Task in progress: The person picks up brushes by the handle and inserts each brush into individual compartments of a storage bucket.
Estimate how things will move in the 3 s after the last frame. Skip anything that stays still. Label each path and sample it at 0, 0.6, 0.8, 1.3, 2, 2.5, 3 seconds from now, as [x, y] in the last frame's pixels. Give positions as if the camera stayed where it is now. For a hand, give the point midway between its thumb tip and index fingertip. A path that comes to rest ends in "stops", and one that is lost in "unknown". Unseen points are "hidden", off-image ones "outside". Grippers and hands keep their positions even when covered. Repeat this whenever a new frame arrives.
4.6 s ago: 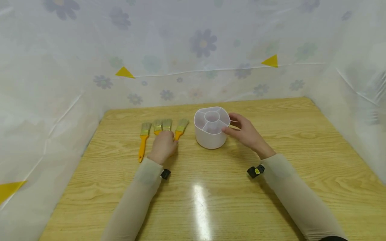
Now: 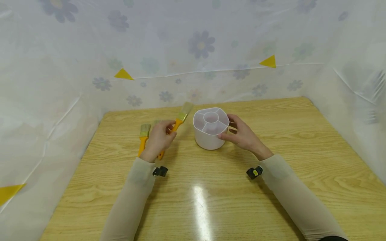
yellow-handled paintbrush: [178, 123] [181, 119] [182, 117] [185, 117] [191, 116] [198, 113] [201, 111]
left hand: [178, 127] [182, 124] [183, 123] [186, 122] [192, 121] [199, 118] [204, 113]

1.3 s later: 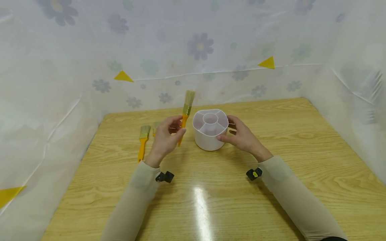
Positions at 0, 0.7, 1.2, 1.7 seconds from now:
yellow-handled paintbrush: [185, 118] [190, 117] [197, 114] [201, 111]
left hand: [186, 123] [191, 122] [199, 119] [203, 114]

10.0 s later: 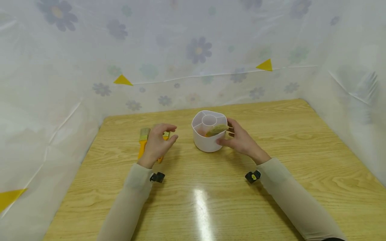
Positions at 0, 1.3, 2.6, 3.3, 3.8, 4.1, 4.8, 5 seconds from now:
left hand: [179, 132] [177, 132] [171, 140] [169, 143] [170, 144] stops

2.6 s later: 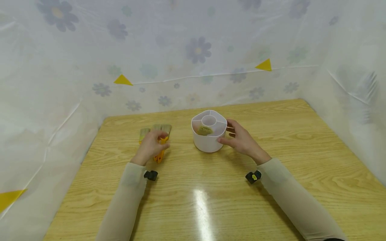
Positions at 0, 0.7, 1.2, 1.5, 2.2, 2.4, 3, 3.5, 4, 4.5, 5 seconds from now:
yellow-handled paintbrush: [163, 140] [163, 140] [164, 141] [164, 141] [167, 141] [168, 141] [168, 141] [170, 142] stops
left hand: [171, 140] [169, 143] [170, 144] [170, 144] [171, 145] [171, 146] [171, 144] [171, 145] [170, 151] [172, 147] [173, 148]

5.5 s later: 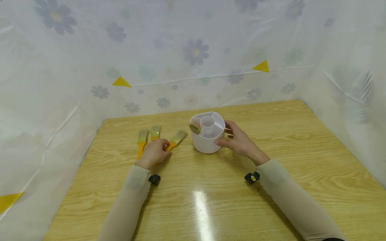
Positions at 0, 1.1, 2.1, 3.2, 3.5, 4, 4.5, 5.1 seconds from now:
yellow-handled paintbrush: [172, 145] [172, 144] [171, 136] [170, 132] [171, 131] [171, 129] [172, 127] [171, 125]
left hand: [173, 149] [172, 146] [171, 139] [171, 133] [171, 132] [171, 131] [173, 130] [172, 128]

